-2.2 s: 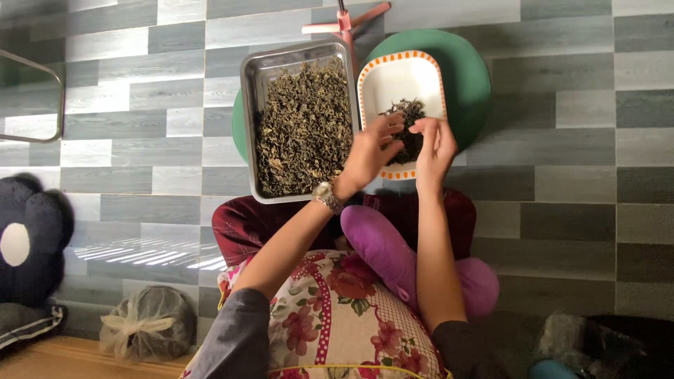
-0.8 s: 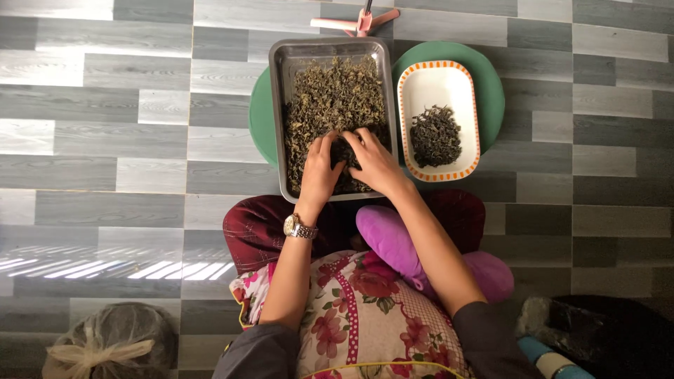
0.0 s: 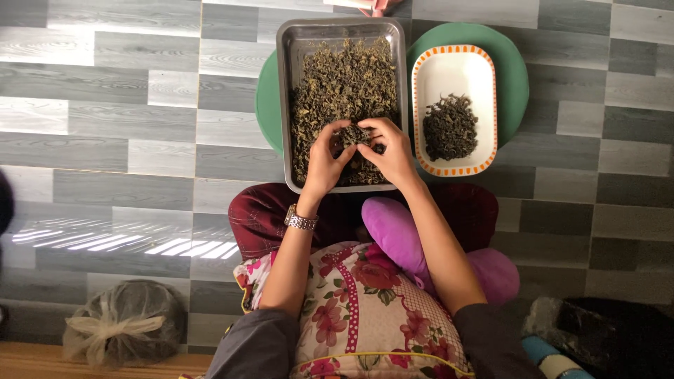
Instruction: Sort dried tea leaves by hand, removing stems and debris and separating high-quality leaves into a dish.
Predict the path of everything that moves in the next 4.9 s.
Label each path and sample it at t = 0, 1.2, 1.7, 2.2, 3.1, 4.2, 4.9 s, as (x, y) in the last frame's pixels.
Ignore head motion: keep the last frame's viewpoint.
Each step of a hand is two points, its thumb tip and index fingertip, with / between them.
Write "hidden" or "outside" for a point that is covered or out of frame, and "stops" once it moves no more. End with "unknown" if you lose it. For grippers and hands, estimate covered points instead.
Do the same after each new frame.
left hand: (356, 148)/(350, 123) (354, 148)/(352, 138) (356, 146)/(352, 130) (359, 146)/(357, 137) (356, 147)/(354, 142) (328, 137)/(326, 130) (354, 143)/(350, 133)
right hand: (358, 146)/(359, 123) (370, 141)/(371, 133) (373, 137)/(367, 132) (364, 145)/(360, 140) (367, 144)/(365, 143) (459, 117)/(464, 103) (391, 135)/(392, 133)

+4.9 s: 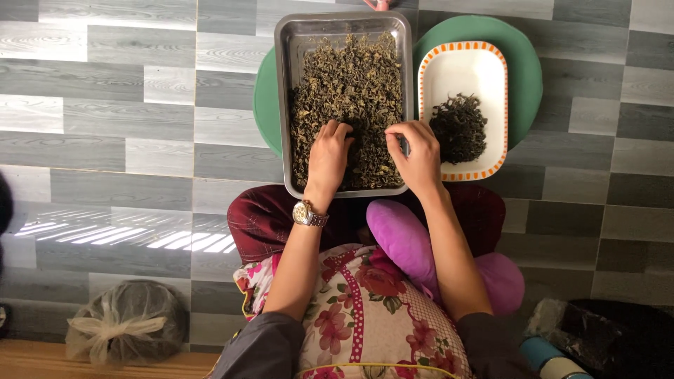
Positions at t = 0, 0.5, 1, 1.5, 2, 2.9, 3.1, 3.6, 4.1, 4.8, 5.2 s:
left hand: (351, 140)/(348, 130) (347, 130)/(345, 126) (358, 138)/(362, 132) (358, 139)/(363, 130) (354, 137)/(359, 127) (366, 146)/(362, 138) (368, 147)/(362, 140) (367, 148)/(361, 142) (368, 152)/(363, 144) (365, 168)/(354, 149) (359, 158)/(357, 147)
right hand: (389, 134)/(391, 131) (386, 136)/(387, 134) (363, 149)/(371, 137) (375, 142)/(376, 135) (385, 136)/(388, 130) (371, 149)/(376, 142) (373, 149)/(377, 144) (371, 150)/(372, 140) (368, 154)/(369, 146) (447, 125)/(450, 121) (374, 163)/(381, 151)

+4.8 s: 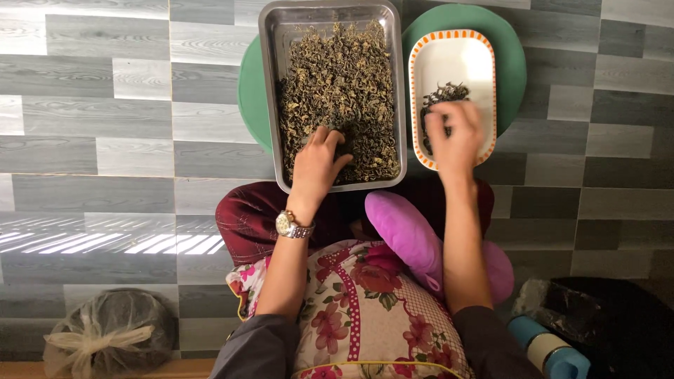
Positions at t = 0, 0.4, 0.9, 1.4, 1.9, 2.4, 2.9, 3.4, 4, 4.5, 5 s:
left hand: (351, 160)/(340, 141) (346, 150)/(343, 139) (347, 146)/(342, 142) (346, 145)/(341, 141) (350, 144)/(344, 142) (360, 149)/(358, 135) (363, 147)/(364, 133) (359, 147)/(355, 137) (359, 151)/(356, 141) (358, 149)/(354, 144) (357, 146)/(354, 141)
right hand: (433, 113)/(435, 109) (361, 154)/(367, 142) (362, 152)/(366, 144) (368, 146)/(367, 139) (365, 147)/(366, 141) (366, 144)/(362, 137) (368, 141)/(365, 136) (369, 141)/(367, 136) (363, 145)/(364, 141) (405, 126)/(402, 128) (436, 118)/(438, 132)

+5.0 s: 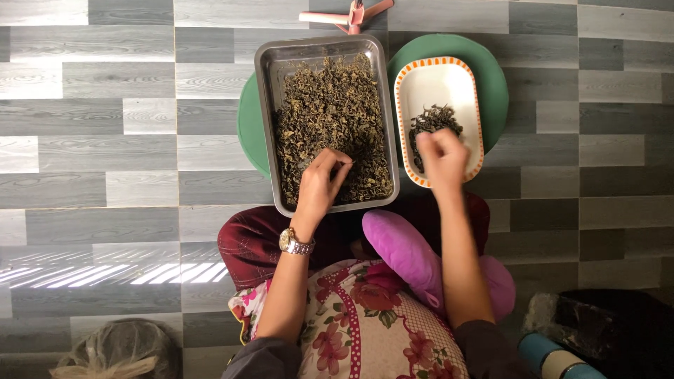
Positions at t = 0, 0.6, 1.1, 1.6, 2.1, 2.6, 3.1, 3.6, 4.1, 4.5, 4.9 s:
left hand: (349, 165)/(345, 160) (354, 169)/(350, 161) (347, 177)/(329, 159) (336, 172)/(327, 151) (344, 169)/(339, 147) (345, 167)/(339, 147) (342, 164)/(336, 149) (346, 165)/(342, 154) (349, 165)/(344, 156) (350, 166)/(343, 156) (352, 171)/(347, 159)
right hand: (423, 136)/(426, 148) (358, 161)/(359, 163) (443, 124)/(446, 137) (353, 180)/(359, 154) (353, 173)/(355, 149) (351, 170)/(353, 144) (353, 169)/(349, 150) (352, 164)/(352, 156) (352, 164)/(352, 156) (353, 164)/(354, 159) (354, 165)/(356, 161)

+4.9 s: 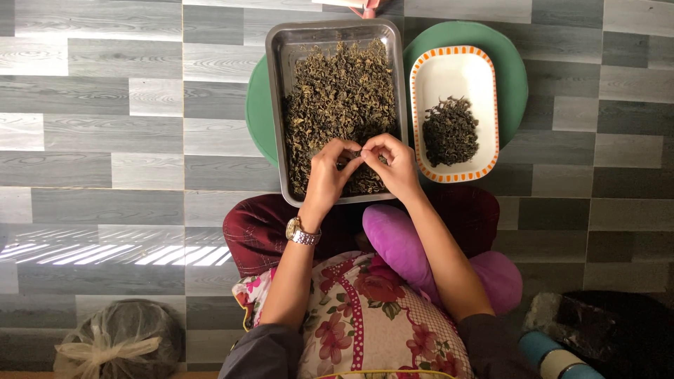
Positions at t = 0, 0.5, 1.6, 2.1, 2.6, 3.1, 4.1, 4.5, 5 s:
small clump of dried tea leaves: (358, 154) (360, 150) (357, 148) (359, 148) (336, 150) (337, 153) hidden hidden hidden
left hand: (362, 160)/(356, 148) (363, 158)/(357, 144) (355, 153)/(355, 144) (354, 151)/(355, 145) (332, 153)/(329, 147) (329, 153)/(327, 146) (351, 170)/(335, 141) (345, 154)/(343, 139) (349, 154)/(346, 137)
right hand: (364, 153)/(365, 150) (369, 149)/(369, 146) (369, 149)/(368, 141) (364, 151)/(363, 147) (344, 156)/(345, 151) (346, 157)/(344, 149) (416, 129)/(424, 125) (358, 158)/(364, 133) (354, 155)/(355, 140)

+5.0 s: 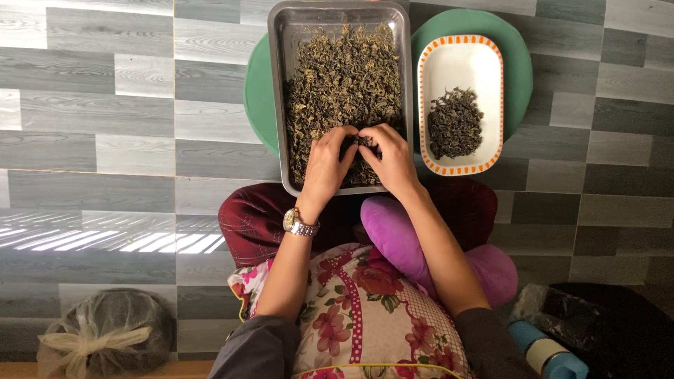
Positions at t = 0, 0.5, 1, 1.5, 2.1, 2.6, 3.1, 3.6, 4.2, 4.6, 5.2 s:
left hand: (356, 147)/(354, 130) (355, 146)/(354, 134) (349, 141)/(347, 129) (343, 139)/(344, 128) (356, 155)/(346, 137) (346, 145)/(345, 138) (349, 147)/(345, 143) (348, 151)/(345, 143) (352, 141)/(344, 138) (360, 148)/(355, 143) (359, 150)/(361, 142)
right hand: (360, 149)/(362, 133) (363, 145)/(364, 133) (370, 138)/(369, 129) (373, 141)/(374, 132) (360, 154)/(364, 142) (373, 143)/(381, 135) (364, 153)/(372, 146) (365, 148)/(368, 145) (375, 145)/(374, 140) (364, 153)/(362, 134) (368, 147)/(369, 140)

